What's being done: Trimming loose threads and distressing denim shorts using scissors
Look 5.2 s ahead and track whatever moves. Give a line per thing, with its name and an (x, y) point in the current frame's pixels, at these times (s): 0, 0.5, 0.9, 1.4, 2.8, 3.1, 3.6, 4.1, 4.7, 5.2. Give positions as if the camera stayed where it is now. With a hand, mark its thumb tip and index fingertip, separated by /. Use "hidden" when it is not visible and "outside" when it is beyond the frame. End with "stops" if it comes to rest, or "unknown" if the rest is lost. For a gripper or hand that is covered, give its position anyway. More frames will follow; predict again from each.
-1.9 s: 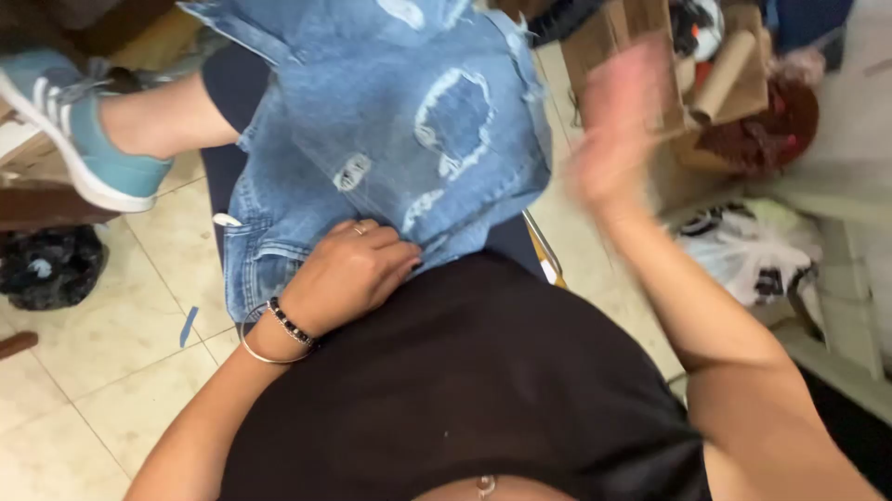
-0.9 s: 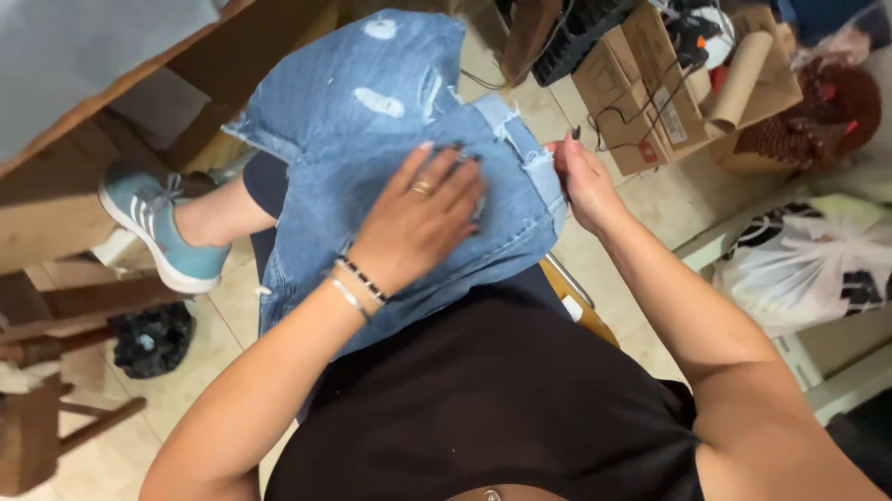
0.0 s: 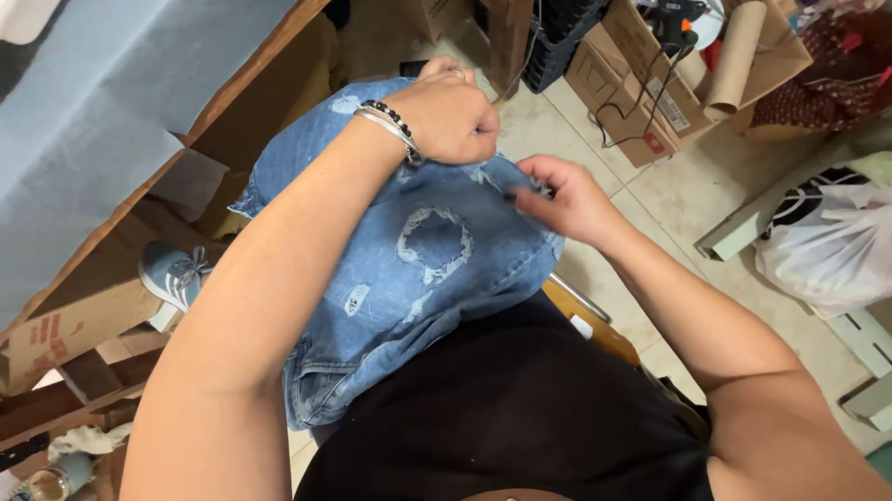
blue distressed denim shorts: (397, 239) (400, 240) (397, 238) (384, 233) (387, 234) (385, 238) (378, 243) (377, 263) (346, 262) (361, 254)
left hand: (483, 145)/(471, 155) (487, 136)/(475, 140) (473, 175)/(472, 148) (470, 158)/(467, 148) (491, 171)/(496, 147) (460, 186)/(467, 169) (457, 197)/(433, 165) (444, 195)/(444, 186) (432, 232)/(416, 196) (423, 163)/(460, 149)
right hand: (510, 197)/(507, 188) (507, 194)/(498, 183) (505, 193)/(502, 187) (516, 193)/(508, 171) (516, 199)/(519, 192) (523, 232)/(534, 225) (533, 237)/(538, 227) (534, 245)/(548, 246) (493, 184)/(504, 199) (490, 187)/(492, 209)

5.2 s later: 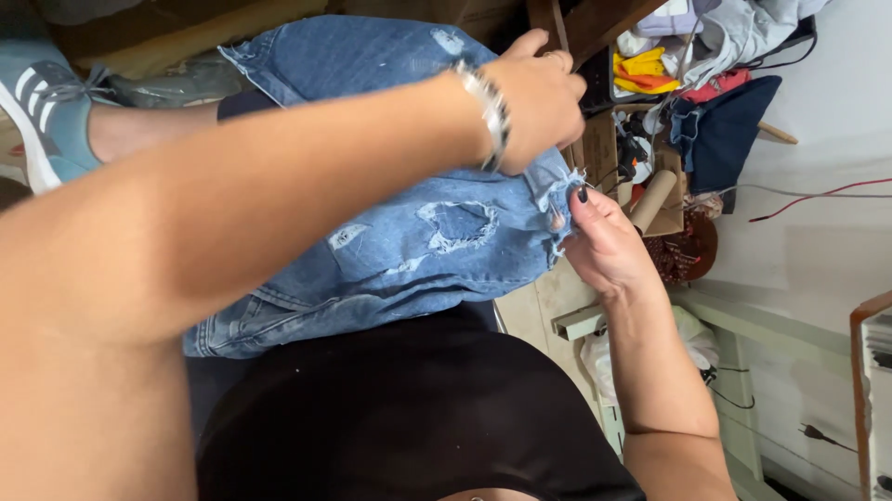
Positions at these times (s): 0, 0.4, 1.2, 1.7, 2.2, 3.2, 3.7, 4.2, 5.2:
blue distressed denim shorts: (397, 192) (371, 168) (375, 164) (360, 183) (350, 181) (343, 184) (343, 184) (353, 176) (417, 203)
silver metal scissors: hidden hidden hidden hidden hidden (641, 269) (622, 255) (659, 197) (634, 181)
left hand: (525, 144)/(554, 152) (544, 213)/(544, 221) (541, 217)/(543, 209) (528, 221)/(530, 217) (532, 230)/(534, 218) (537, 232)/(543, 232) (539, 237)/(547, 238) (532, 211)/(542, 209) (534, 143)/(548, 162)
right hand: (572, 197)/(555, 217) (573, 189)/(558, 193) (570, 181)/(568, 177) outside unknown

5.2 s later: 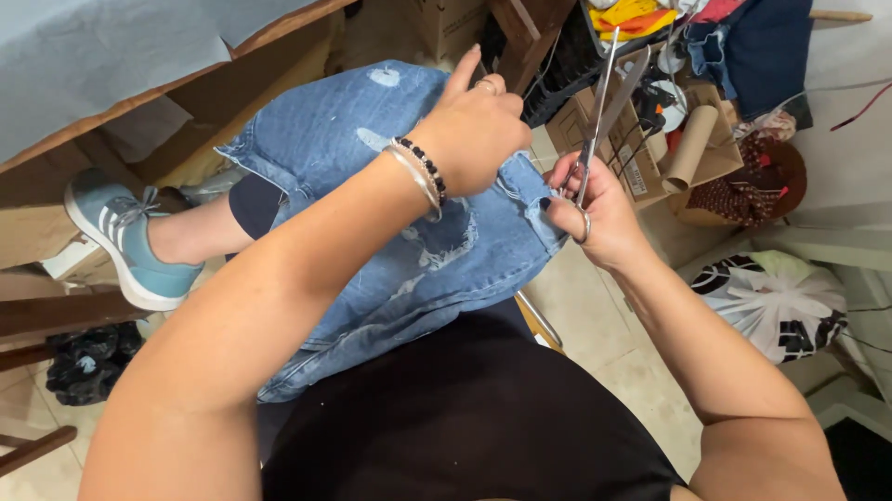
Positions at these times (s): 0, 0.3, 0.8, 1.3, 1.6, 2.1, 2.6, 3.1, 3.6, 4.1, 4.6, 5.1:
blue distressed denim shorts: (390, 230) (387, 231) (364, 216) (350, 216) (354, 211) (355, 211) (377, 211) (396, 219) (393, 220) (378, 223) (351, 206) (336, 218)
silver metal scissors: (591, 147) (567, 137) (594, 131) (636, 138) (562, 261) (542, 250) (609, 138) (598, 149) (575, 148) (612, 151) (463, 338) (440, 360)
left hand: (483, 142)/(506, 154) (481, 130)/(506, 138) (509, 190)/(512, 192) (495, 205)/(502, 201) (497, 210)/(502, 208) (489, 213)/(497, 217) (515, 146)/(520, 144) (496, 170)/(489, 154) (486, 195)/(493, 171) (483, 187)/(487, 176) (403, 266)/(407, 257) (452, 259)/(454, 247)
right hand: (545, 206)/(557, 188) (530, 206)/(546, 186) (534, 182)/(551, 168) (587, 204)/(594, 193) (591, 322)/(581, 312) (543, 306)/(565, 295) (542, 191)/(549, 178) (534, 209)/(556, 194) (529, 219)/(556, 201) (542, 221)/(568, 196) (475, 302)/(467, 298) (464, 342)/(449, 323)

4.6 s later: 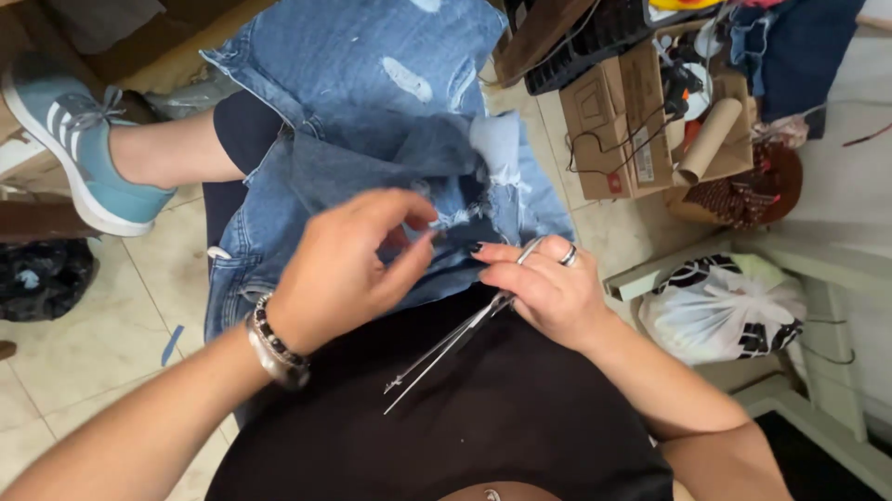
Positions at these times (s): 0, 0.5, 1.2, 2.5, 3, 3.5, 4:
blue distressed denim shorts: (374, 150) (356, 162) (351, 172) stops
silver metal scissors: (481, 317) (457, 340) (561, 191) (561, 301) (560, 301) (562, 311) (610, 319)
left hand: (431, 231)/(436, 222) (479, 230)/(485, 217) (491, 256)/(495, 200) (475, 259)/(495, 174) (481, 261)/(495, 172) (484, 263)/(495, 173) (471, 259)/(495, 187)
right hand: (501, 282)/(488, 274) (491, 327)/(469, 300) (507, 238)/(538, 228) (597, 375)/(599, 355) (599, 372)/(603, 362) (620, 376)/(603, 373) (634, 376)/(615, 356)

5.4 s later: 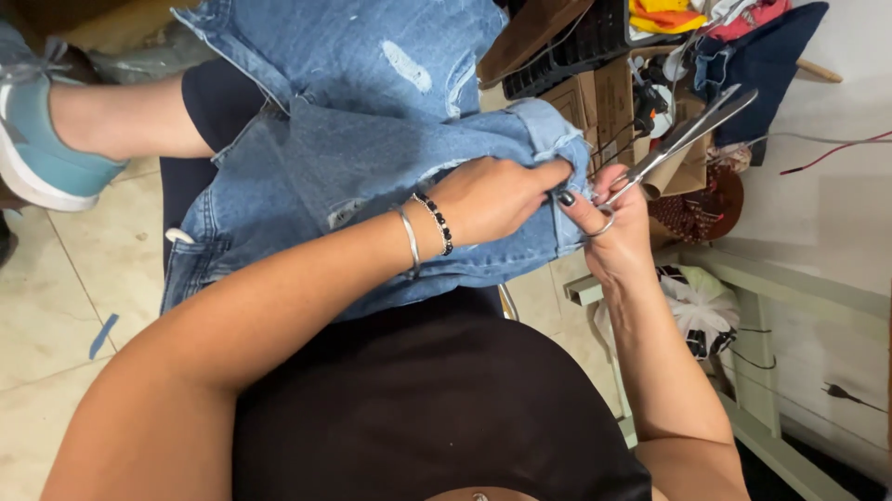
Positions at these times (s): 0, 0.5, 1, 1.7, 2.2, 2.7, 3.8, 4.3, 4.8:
blue distressed denim shorts: (369, 150) (372, 146) (380, 144) (383, 143) (391, 169) (327, 211) (326, 157) (349, 152) (310, 143)
silver metal scissors: (652, 161) (659, 158) (682, 168) (661, 166) (677, 204) (616, 166) (779, 31) outside hidden
left hand: (538, 194)/(561, 174) (545, 176)/(552, 165) (516, 158)/(507, 168) (552, 143)/(574, 149) (596, 168)/(579, 185) (419, 234)/(433, 207) (339, 164)/(331, 144) (286, 166)/(288, 146) (308, 134)/(306, 136)
right hand: (565, 194)/(601, 190) (589, 181)/(608, 179) (596, 190)/(618, 185) (561, 218)/(590, 193) (579, 254)/(595, 184) (531, 249)/(543, 183) (724, 64)/(751, 24) outside unknown

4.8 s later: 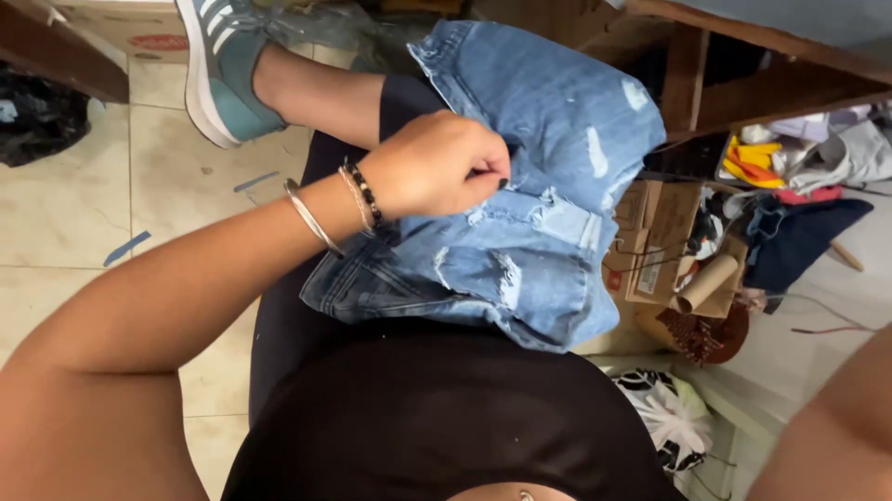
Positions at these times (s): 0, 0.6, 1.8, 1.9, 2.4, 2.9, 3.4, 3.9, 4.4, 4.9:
left hand: (499, 182)/(491, 181) (511, 187)/(490, 187) (504, 190)/(492, 187) (511, 201)/(497, 188) (511, 213)/(498, 195) (506, 208)/(499, 193) (507, 207)/(499, 193) (508, 201)/(497, 200) (509, 199)/(499, 196) (514, 202)/(505, 200)

